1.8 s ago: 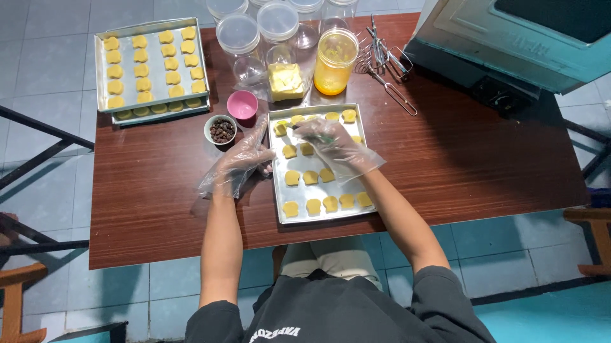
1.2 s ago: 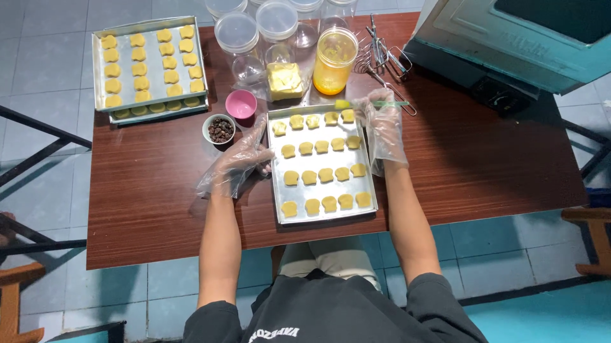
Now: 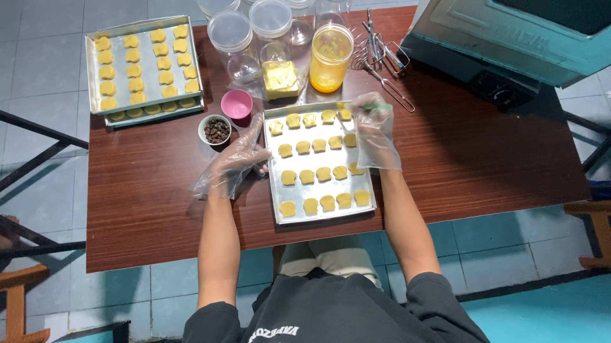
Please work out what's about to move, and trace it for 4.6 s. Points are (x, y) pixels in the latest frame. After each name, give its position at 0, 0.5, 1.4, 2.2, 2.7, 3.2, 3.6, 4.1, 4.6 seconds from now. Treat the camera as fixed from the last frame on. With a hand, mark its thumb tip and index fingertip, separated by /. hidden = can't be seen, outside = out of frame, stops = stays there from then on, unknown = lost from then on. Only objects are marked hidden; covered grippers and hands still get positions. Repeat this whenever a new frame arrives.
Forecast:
green-handled pastry brush with yellow bristles: (364, 107) (358, 114) (352, 122) (362, 109) (354, 118) (347, 119) (348, 118) (358, 110) (348, 116)
right hand: (350, 105)/(353, 107) (346, 120)/(342, 118) (336, 122)/(336, 125) (349, 101)/(354, 100) (343, 122)/(340, 123) (337, 122)/(335, 122) (337, 119)/(336, 121) (341, 106)/(344, 110) (335, 117)/(336, 119)

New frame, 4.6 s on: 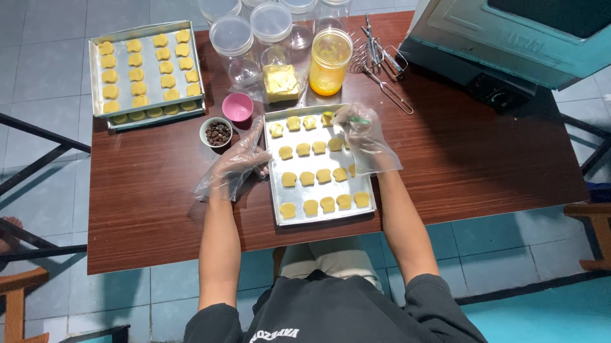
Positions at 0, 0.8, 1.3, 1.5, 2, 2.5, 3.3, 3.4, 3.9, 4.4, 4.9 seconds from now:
green-handled pastry brush with yellow bristles: (348, 118) (361, 116) (359, 113) (363, 112) (368, 110) (368, 111) (354, 114) (361, 113) (355, 122) stops
right hand: (336, 120)/(336, 121) (340, 114)/(343, 124) (344, 106)/(352, 106) (349, 106)/(357, 106) (353, 102)/(363, 103) (351, 105)/(363, 100) (339, 109)/(347, 106) (343, 109)/(352, 106) (336, 119)/(343, 118) stops

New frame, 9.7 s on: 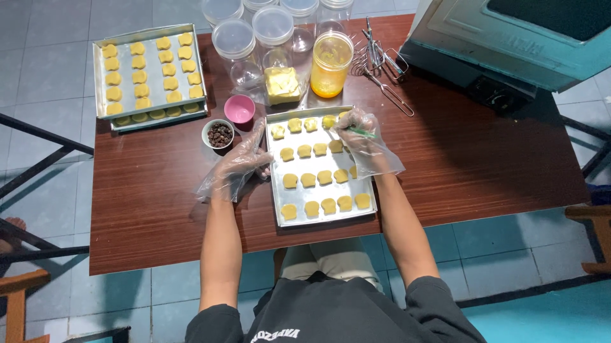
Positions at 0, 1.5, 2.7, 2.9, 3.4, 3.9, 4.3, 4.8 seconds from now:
green-handled pastry brush with yellow bristles: (349, 129) (351, 126) (363, 126) (351, 127) stops

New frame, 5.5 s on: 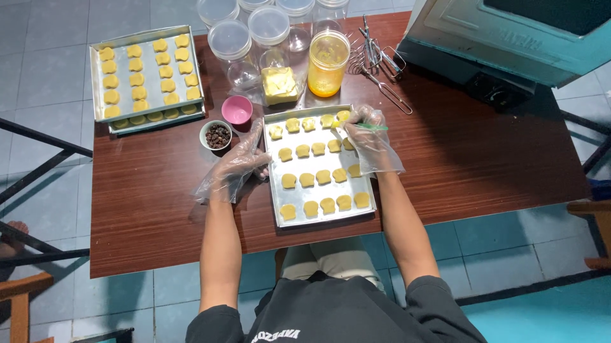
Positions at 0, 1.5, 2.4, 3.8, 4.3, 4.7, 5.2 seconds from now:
green-handled pastry brush with yellow bristles: (360, 126) (348, 124) (351, 122) (346, 125) (352, 124) (355, 124) (361, 124)

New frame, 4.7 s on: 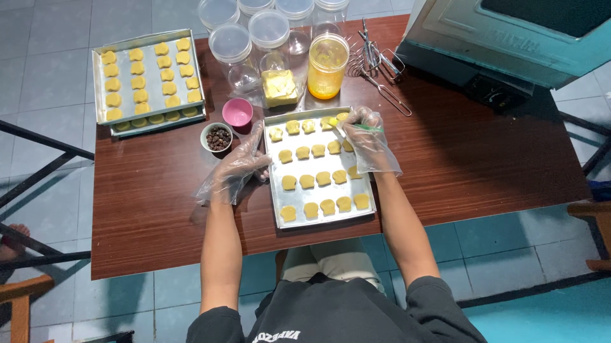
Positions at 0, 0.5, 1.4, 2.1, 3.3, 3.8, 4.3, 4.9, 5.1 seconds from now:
green-handled pastry brush with yellow bristles: (355, 127) (361, 126) (357, 131) (348, 128) (352, 125) (349, 127) (352, 129) (341, 130) (330, 128)
right hand: (345, 122)/(347, 120) (344, 125)/(345, 125) (347, 124)/(350, 122) (340, 125)/(341, 126) (343, 121)/(347, 121) (342, 123)/(345, 124) (344, 125)/(348, 126) (327, 129)/(331, 125) (322, 133)/(322, 128)

